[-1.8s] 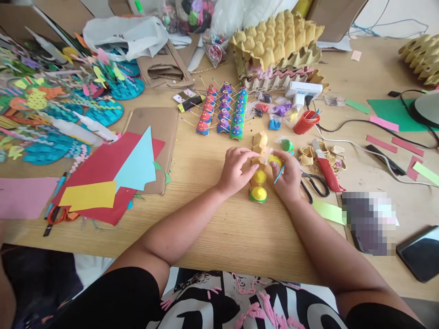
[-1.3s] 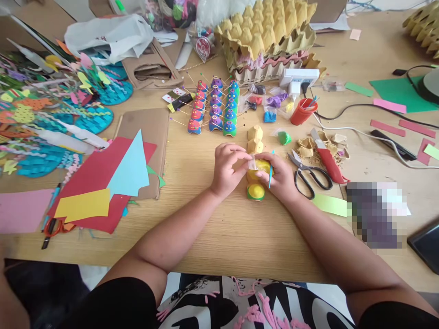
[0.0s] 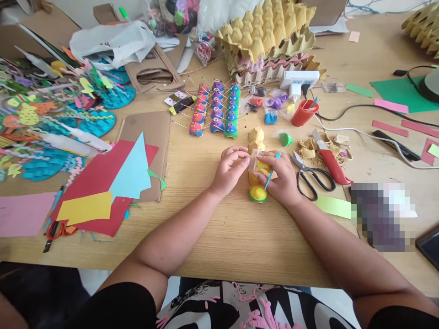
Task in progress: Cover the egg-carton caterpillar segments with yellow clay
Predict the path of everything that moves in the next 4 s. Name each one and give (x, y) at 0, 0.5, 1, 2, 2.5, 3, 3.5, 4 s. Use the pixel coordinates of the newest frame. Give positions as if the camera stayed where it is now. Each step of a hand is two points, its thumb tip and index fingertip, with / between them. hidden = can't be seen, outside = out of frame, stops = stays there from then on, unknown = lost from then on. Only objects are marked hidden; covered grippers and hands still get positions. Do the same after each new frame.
left hand: (249, 157)/(249, 160) (250, 158)/(249, 162) (253, 160)/(251, 164) (259, 171)/(254, 172) (262, 176)/(257, 176) (262, 175)/(256, 176) (260, 170)/(253, 172) (262, 171)/(257, 173)
right hand: (250, 173)/(252, 160) (251, 173)/(251, 158) (253, 172)/(251, 159) (252, 177)/(258, 172) (251, 177)/(258, 177) (255, 174)/(258, 176) (255, 172)/(258, 175) (260, 170)/(260, 173)

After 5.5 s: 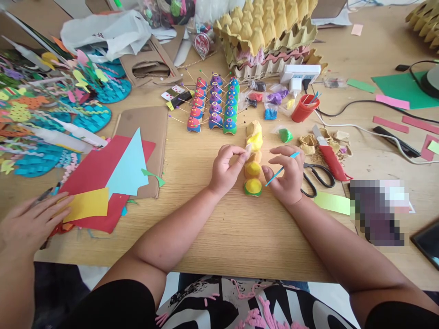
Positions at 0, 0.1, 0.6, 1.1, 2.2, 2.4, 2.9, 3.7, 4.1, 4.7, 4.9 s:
small plastic bag of yellow clay: (254, 143) (250, 142) (256, 151) stops
thin blue sculpting tool: (281, 169) (276, 171) (270, 171) (272, 171) (270, 173) stops
left hand: (247, 153)/(244, 155) (247, 153)/(244, 156) (257, 166)/(257, 166) (257, 163)/(257, 166) (254, 163)/(255, 165) (254, 163)/(254, 165) (254, 163)/(253, 166) (255, 166)/(253, 169) (254, 166)/(253, 169) (255, 167)/(254, 170) (252, 164)/(251, 166)
right hand: (261, 167)/(266, 164) (257, 167)/(261, 166) (252, 169)/(257, 168) (257, 164)/(261, 171) (253, 166)/(257, 171) (253, 167)/(256, 171) (253, 167)/(255, 171) (249, 171)/(259, 176) (248, 170)/(260, 176) (250, 170)/(260, 176) (252, 168)/(259, 176)

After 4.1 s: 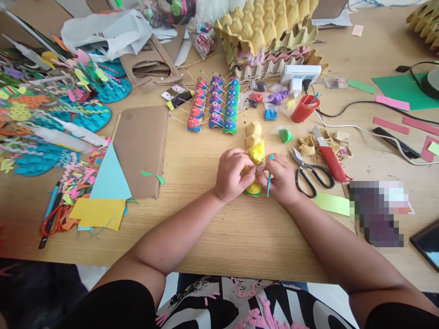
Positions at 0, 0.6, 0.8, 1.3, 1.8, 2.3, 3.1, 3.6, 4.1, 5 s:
small plastic bag of yellow clay: (257, 153) (258, 153) (258, 153) (260, 151) (253, 144) (257, 160) (260, 162) (261, 161) (260, 161) (266, 160)
thin blue sculpting tool: (270, 175) (270, 175) (270, 176) (269, 177) (279, 169) (270, 165) (271, 166) (272, 167) (271, 167) (282, 167)
left hand: (254, 167)/(252, 169) (255, 167)/(254, 170) (252, 164)/(251, 166) (246, 159)/(247, 159) (241, 151)/(238, 153) (248, 160)/(241, 163) (248, 158)/(248, 155) (253, 165)/(253, 163) (247, 156)/(245, 159) (254, 159)/(251, 162)
right hand: (248, 171)/(260, 176) (250, 170)/(260, 176) (252, 169)/(259, 176) (254, 170)/(258, 177) (260, 162)/(262, 161) (249, 169)/(254, 151) (254, 164)/(256, 155) (255, 164)/(257, 156) (250, 168)/(255, 154) (259, 160)/(259, 156)

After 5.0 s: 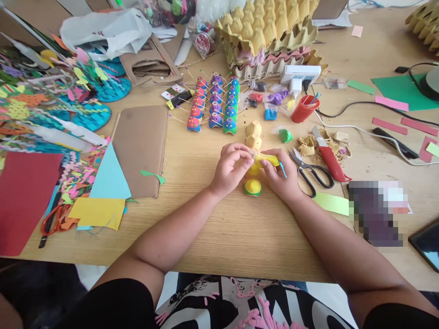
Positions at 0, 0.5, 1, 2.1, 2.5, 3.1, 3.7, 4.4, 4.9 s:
right hand: (259, 160)/(259, 155) (261, 161)/(262, 152) (263, 159)/(272, 153) (257, 160)/(267, 151) (255, 162)/(265, 154) (257, 163)/(263, 157) (257, 163)/(261, 158) (263, 156)/(266, 154) (265, 157)/(269, 159)

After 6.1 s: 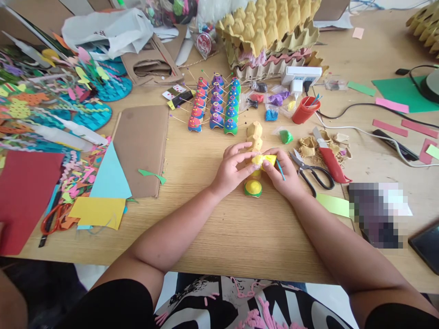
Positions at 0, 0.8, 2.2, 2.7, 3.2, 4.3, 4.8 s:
small plastic bag of yellow clay: (265, 160) (265, 161) (266, 161) (275, 155) (273, 154) (264, 158) (264, 158)
thin blue sculpting tool: (280, 168) (280, 170) (282, 168) (290, 159) (287, 162) (276, 170) (275, 170)
small piece of yellow clay: hidden hidden (250, 164) (249, 153) (239, 134) (244, 139) (245, 139)
left hand: (258, 164)/(258, 156) (259, 165)/(258, 157) (255, 164)/(253, 164) (247, 154)/(242, 153) (254, 163)/(238, 135) (254, 162)/(242, 142) (253, 163)/(244, 142)
right hand: (261, 161)/(262, 159) (265, 160)/(263, 158) (267, 156)/(264, 156) (282, 146)/(278, 150) (272, 152)/(270, 147) (255, 163)/(260, 153) (255, 164)/(259, 154)

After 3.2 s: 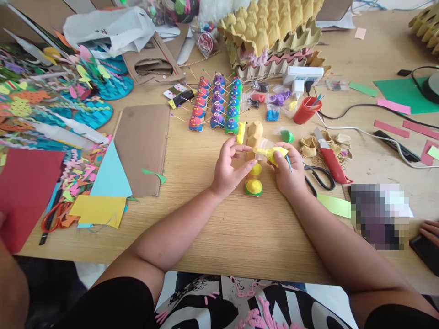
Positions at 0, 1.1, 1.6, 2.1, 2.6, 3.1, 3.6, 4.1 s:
small plastic bag of yellow clay: (274, 154) (265, 158) (266, 158) (266, 157) (267, 159) (267, 163) stops
thin blue sculpting tool: (288, 162) (277, 170) (276, 170) (279, 169) (281, 169) (279, 170) stops
left hand: (255, 162)/(239, 135) (255, 162)/(243, 142) (254, 163)/(245, 141) (254, 161)/(239, 136) (255, 161)/(243, 141) (254, 161)/(243, 138) stops
right hand: (274, 152)/(271, 147) (256, 163)/(261, 153) (256, 164)/(260, 154) (257, 165)/(264, 156) (257, 164)/(264, 157) (254, 169)/(261, 163) (254, 167)/(262, 162) (252, 170)/(260, 166)

